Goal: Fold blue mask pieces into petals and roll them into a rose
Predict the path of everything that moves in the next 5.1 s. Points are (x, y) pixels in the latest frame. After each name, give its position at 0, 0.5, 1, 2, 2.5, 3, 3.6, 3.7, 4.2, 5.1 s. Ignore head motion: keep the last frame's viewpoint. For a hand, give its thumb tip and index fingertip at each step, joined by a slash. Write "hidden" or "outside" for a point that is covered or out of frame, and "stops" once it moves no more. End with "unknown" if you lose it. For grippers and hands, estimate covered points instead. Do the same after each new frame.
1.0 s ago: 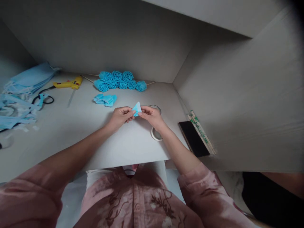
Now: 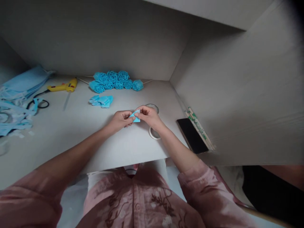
folded blue mask petal: (135, 117) (134, 115) (134, 115) (134, 113) (134, 114) (131, 114) (131, 112) (131, 112) (133, 113) (135, 117)
left hand: (136, 118)/(132, 121) (135, 115)/(132, 118) (135, 114)/(132, 117) (134, 112)/(133, 116) (136, 115)/(132, 117) (134, 114)/(131, 117) (133, 112)/(129, 115) (133, 112)/(129, 115) (134, 114)/(131, 117) (136, 117)/(133, 120)
right hand: (133, 114)/(134, 112) (138, 113)/(132, 114) (138, 112)/(131, 112) (136, 112)/(134, 107) (136, 113)/(133, 108) (150, 103)/(148, 98) (155, 112)/(154, 110) (156, 111)/(154, 110) (156, 110)/(155, 110) (141, 115)/(137, 116)

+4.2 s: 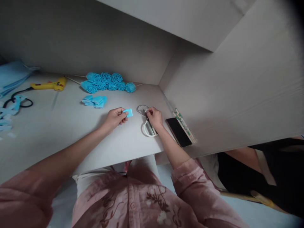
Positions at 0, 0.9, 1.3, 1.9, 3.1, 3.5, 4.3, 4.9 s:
left hand: (129, 113)/(126, 116) (131, 116)/(128, 120) (131, 116)/(128, 119) (130, 115)/(128, 118) (130, 114)/(126, 117) (129, 113)/(127, 117) (129, 113)/(128, 117) (131, 117)/(131, 121)
right hand: (148, 111)/(147, 111) (135, 114)/(132, 116) (135, 115)/(132, 116) (137, 116)/(130, 116) (148, 106)/(146, 101) (144, 112)/(142, 111) (146, 107)/(144, 107) (137, 113)/(134, 114)

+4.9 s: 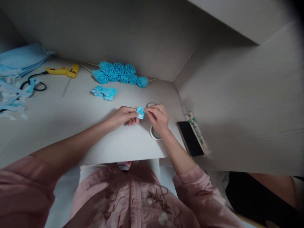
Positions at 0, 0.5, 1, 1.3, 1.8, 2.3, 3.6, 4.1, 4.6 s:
white-handled scissors: (154, 132) (154, 132) (154, 132) (154, 132) (154, 132) (154, 132) (154, 132) (161, 127) (174, 115)
left hand: (140, 115)/(139, 119) (141, 115)/(139, 118) (140, 113)/(138, 116) (139, 111)/(138, 116) (141, 113)/(138, 116) (142, 115)/(136, 117) (108, 88)/(105, 93) (106, 100)/(107, 99) (104, 99)/(107, 93)
right hand: (147, 111)/(144, 111) (146, 111)/(143, 111) (145, 112)/(141, 112) (147, 111)/(141, 107) (142, 111)/(142, 101) (144, 109)/(142, 102) (156, 101)/(154, 98) (158, 122)/(159, 118) (170, 117)/(173, 110)

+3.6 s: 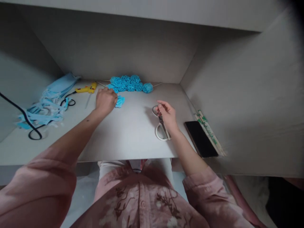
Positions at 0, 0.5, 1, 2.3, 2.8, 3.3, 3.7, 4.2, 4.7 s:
white-handled scissors: (162, 126) (163, 127) (177, 115) (174, 114) stops
bunch of blue mask petals: (119, 101) (119, 101) (119, 101) (119, 101) (119, 101) (113, 101) (114, 101) (125, 113) (141, 132)
left hand: (118, 97)/(116, 102) (117, 107)/(118, 107) (115, 107)/(118, 102) (117, 106)/(121, 103) (117, 106)/(121, 103) (105, 101)/(105, 93) (107, 100)/(104, 92) (124, 117)/(126, 110) (132, 121)/(134, 107)
right hand: (159, 104)/(157, 102) (163, 123)/(165, 120) (176, 118)/(179, 111) (155, 115)/(155, 116) (155, 116)/(154, 115) (159, 117)/(156, 113) (124, 102)/(125, 96) (126, 114)/(125, 112) (145, 115)/(140, 113)

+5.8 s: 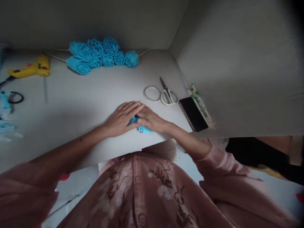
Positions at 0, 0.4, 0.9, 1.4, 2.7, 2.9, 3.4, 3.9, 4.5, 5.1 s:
bunch of blue mask petals: (139, 124) (135, 126) (135, 126) (136, 127) (128, 107) (128, 106) (123, 102) (123, 104) (122, 102) (123, 102)
left hand: (138, 122)/(143, 105) (117, 110)/(121, 106) (119, 116)/(119, 116) (129, 118)/(131, 114) (133, 105)/(129, 93) (125, 100)/(127, 93) (124, 101)/(120, 90) stops
right hand: (137, 123)/(127, 110) (146, 106)/(138, 99) (142, 113)/(135, 101) (135, 124)/(129, 112) (130, 110)/(127, 96) (131, 108)/(128, 94) (136, 118)/(135, 112) (133, 107)/(126, 101) (131, 102)/(126, 98) (141, 137)/(143, 125)

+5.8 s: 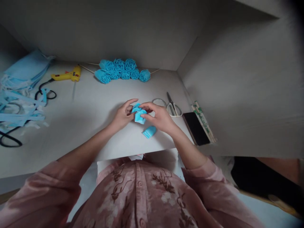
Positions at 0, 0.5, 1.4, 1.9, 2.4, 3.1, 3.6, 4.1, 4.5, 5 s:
bunch of blue mask petals: (139, 113) (135, 108) (137, 108) (136, 105) (133, 108) (134, 108) stops
left hand: (140, 112)/(138, 101) (137, 110)/(134, 97) (135, 107)/(134, 98) (137, 111)/(131, 94) (123, 98)/(124, 91) (138, 110)/(133, 94) (135, 113)/(136, 98) (137, 115)/(137, 98) (139, 117)/(136, 95) (139, 118)/(135, 93)
right hand: (143, 115)/(139, 108) (150, 122)/(147, 117) (142, 109)/(137, 103) (134, 108)/(132, 100) (131, 115)/(134, 94) (132, 115)/(136, 92) (132, 116)/(136, 92) (145, 98)/(141, 89) (146, 96)/(143, 88) (148, 94)/(147, 85)

